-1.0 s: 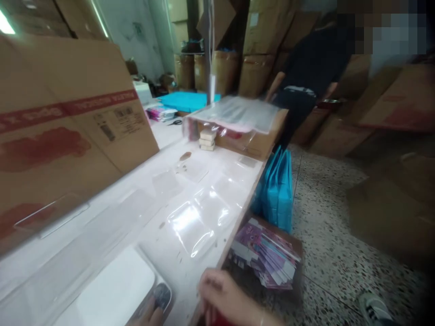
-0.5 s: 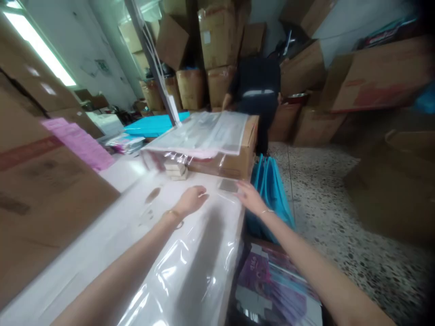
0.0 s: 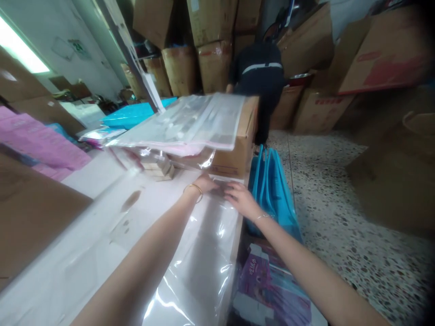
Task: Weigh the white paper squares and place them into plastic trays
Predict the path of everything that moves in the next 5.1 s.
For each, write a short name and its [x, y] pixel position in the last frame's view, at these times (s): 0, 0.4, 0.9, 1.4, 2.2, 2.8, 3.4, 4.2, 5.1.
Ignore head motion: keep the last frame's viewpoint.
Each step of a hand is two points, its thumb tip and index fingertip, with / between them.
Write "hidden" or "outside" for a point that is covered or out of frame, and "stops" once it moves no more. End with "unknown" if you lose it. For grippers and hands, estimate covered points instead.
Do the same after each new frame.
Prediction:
stack of white paper squares: [221, 187] [222, 186] [229, 182] outside hidden hidden hidden hidden hidden
left hand: [220, 185]/[213, 186] [221, 186]/[216, 185] [224, 180]/[220, 178] unknown
right hand: [225, 196]/[221, 193] [225, 196]/[223, 193] [261, 184]/[254, 181] outside/[215, 317] unknown

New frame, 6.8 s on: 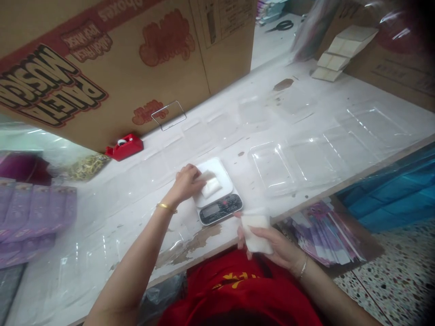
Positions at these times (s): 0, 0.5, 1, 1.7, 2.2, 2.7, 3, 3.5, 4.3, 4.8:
stack of white paper squares: [257, 233] [256, 234] [257, 241] [256, 242] [256, 252] [255, 252] [251, 248] [250, 242] [255, 223] [259, 227]
small batch of white paper squares: [210, 185] [236, 239] hidden hidden hidden hidden hidden hidden hidden hidden
left hand: [203, 182]/[200, 180] [230, 237]/[227, 223] [219, 216]/[224, 205] [219, 215]/[230, 206] [244, 246]/[249, 242] [244, 249]/[249, 246] [241, 247]/[247, 242] [248, 260]/[244, 251] [201, 176]/[199, 171] [178, 173]/[179, 174]
right hand: [249, 228]/[236, 213] [265, 216]/[238, 217] [252, 244]/[238, 230] [250, 250]/[236, 234] [244, 259]/[245, 264] [240, 255]/[243, 257] [238, 250]/[240, 253] [237, 256]/[232, 247] [248, 227]/[236, 211] [252, 230]/[239, 215]

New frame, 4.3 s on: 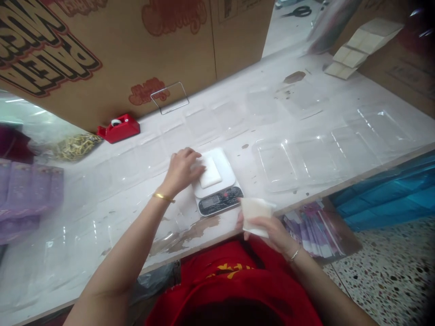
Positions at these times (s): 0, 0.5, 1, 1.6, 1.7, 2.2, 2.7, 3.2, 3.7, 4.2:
stack of white paper squares: [256, 216] [261, 220] [256, 222] [252, 219] [251, 218] [252, 248] [252, 236] [248, 226] [251, 241] [252, 231]
left hand: [202, 166]/[201, 160] [179, 160]/[180, 161] [201, 169]/[202, 169] [204, 171]/[203, 177] [211, 182]/[210, 188] [213, 217]/[218, 216] [205, 171]/[205, 174] [231, 222]/[233, 222] [227, 237]/[233, 238] [205, 172]/[205, 178]
right hand: [249, 220]/[237, 203] [254, 223]/[240, 207] [248, 226]/[235, 208] [248, 211]/[236, 209] [255, 205]/[234, 204] [253, 253]/[235, 246] [247, 233]/[234, 227] [265, 205]/[235, 207] [247, 241]/[233, 239] [249, 229]/[235, 232]

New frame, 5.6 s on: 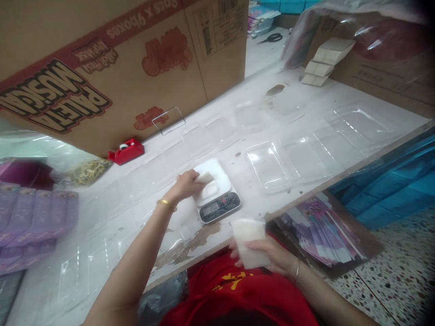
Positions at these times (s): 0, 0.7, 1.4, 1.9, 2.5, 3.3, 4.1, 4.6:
stack of white paper squares: [250, 243] [274, 226] [254, 246] [252, 255] [240, 238] [227, 225] [206, 177] [207, 180]
small batch of white paper squares: [207, 185] [272, 162] [269, 165] stops
grey cardboard square: hidden hidden hidden hidden hidden [249, 218] [268, 211] [278, 218]
left hand: [202, 185]/[199, 185] [274, 170]/[276, 152] [244, 244]/[252, 243] [243, 242]/[249, 237] [236, 228]/[232, 219] [223, 211]/[220, 206] [203, 180]/[199, 171] [235, 228]/[234, 221]
right hand: [246, 244]/[235, 248] [274, 225]/[257, 226] [245, 251]/[238, 236] [252, 253]/[244, 249] [245, 233]/[238, 232] [240, 212]/[234, 214] [264, 206]/[257, 206] [273, 213]/[266, 211]

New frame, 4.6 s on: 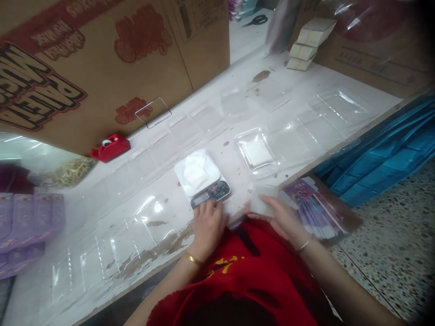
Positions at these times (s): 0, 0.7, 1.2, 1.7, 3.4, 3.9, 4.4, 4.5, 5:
grey cardboard square: [263, 201] [245, 200] [235, 201] [214, 229] hidden hidden hidden hidden hidden
bundle of paper squares with card cover: [316, 32] [316, 32] [316, 32] [316, 32] [305, 28] [308, 23] [256, 132] [250, 171] [226, 288]
thin rubber band: hidden hidden hidden hidden hidden hidden [254, 127] [247, 170] [220, 284]
left hand: [225, 215]/[223, 209] [197, 169]/[196, 160] [196, 165]/[195, 169] [205, 225]/[206, 207] unknown
right hand: [258, 197]/[253, 196] [241, 197]/[234, 199] [229, 197]/[222, 197] [206, 237]/[204, 240] [293, 47]/[302, 33] [297, 42]/[313, 12] [265, 120]/[241, 134] [256, 163]/[234, 176] [231, 303]/[205, 277]

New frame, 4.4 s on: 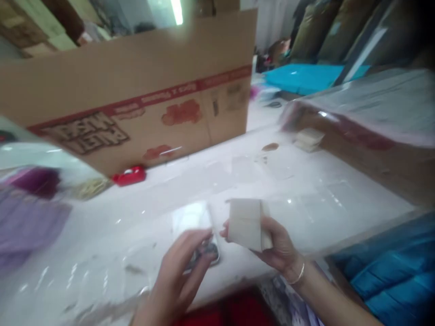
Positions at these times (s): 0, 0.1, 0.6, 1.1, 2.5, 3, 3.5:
bundle of paper squares with card cover: [247, 224] [227, 279] outside outside outside outside outside
thin rubber band: [246, 218] [231, 262] outside outside hidden hidden hidden
left hand: [208, 259]/[215, 235] [210, 274]/[216, 261] outside outside unknown
right hand: [256, 217]/[235, 218] [239, 260]/[218, 262] outside outside outside unknown

